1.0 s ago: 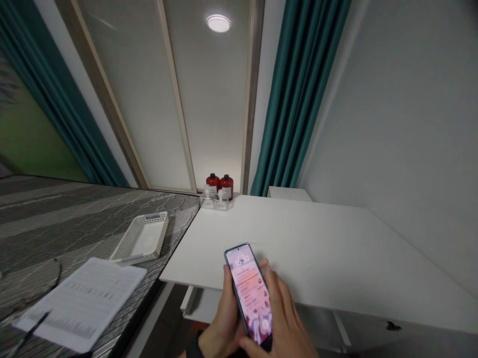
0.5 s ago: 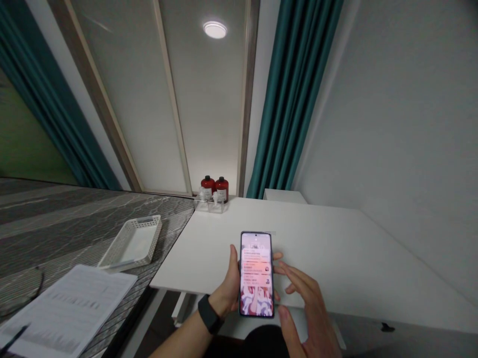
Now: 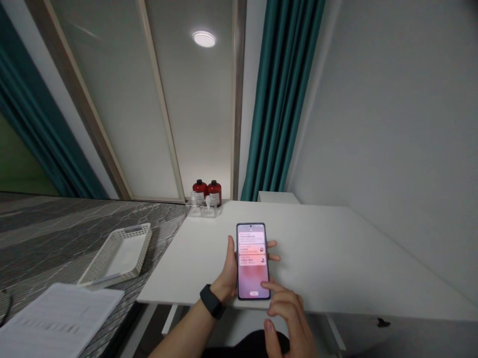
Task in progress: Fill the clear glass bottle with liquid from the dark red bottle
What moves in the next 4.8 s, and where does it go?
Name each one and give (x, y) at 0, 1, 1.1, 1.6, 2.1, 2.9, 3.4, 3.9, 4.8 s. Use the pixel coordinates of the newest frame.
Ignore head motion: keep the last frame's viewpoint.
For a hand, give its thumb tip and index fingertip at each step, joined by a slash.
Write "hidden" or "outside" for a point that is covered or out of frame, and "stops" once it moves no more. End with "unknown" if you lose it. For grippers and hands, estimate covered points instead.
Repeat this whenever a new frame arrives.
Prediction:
black smartphone: (252, 261) (253, 249) stops
left hand: (230, 234)/(273, 244) (238, 224)/(274, 239) (237, 223)/(274, 238) (236, 222)/(272, 233) (236, 223)/(270, 233) (237, 222)/(270, 231) (236, 223)/(272, 235) stops
right hand: (276, 312)/(267, 316) (264, 275)/(257, 266) (267, 274)/(259, 265) (263, 296)/(253, 291) (266, 292)/(257, 287) (269, 291)/(259, 287) (259, 292)/(249, 290) stops

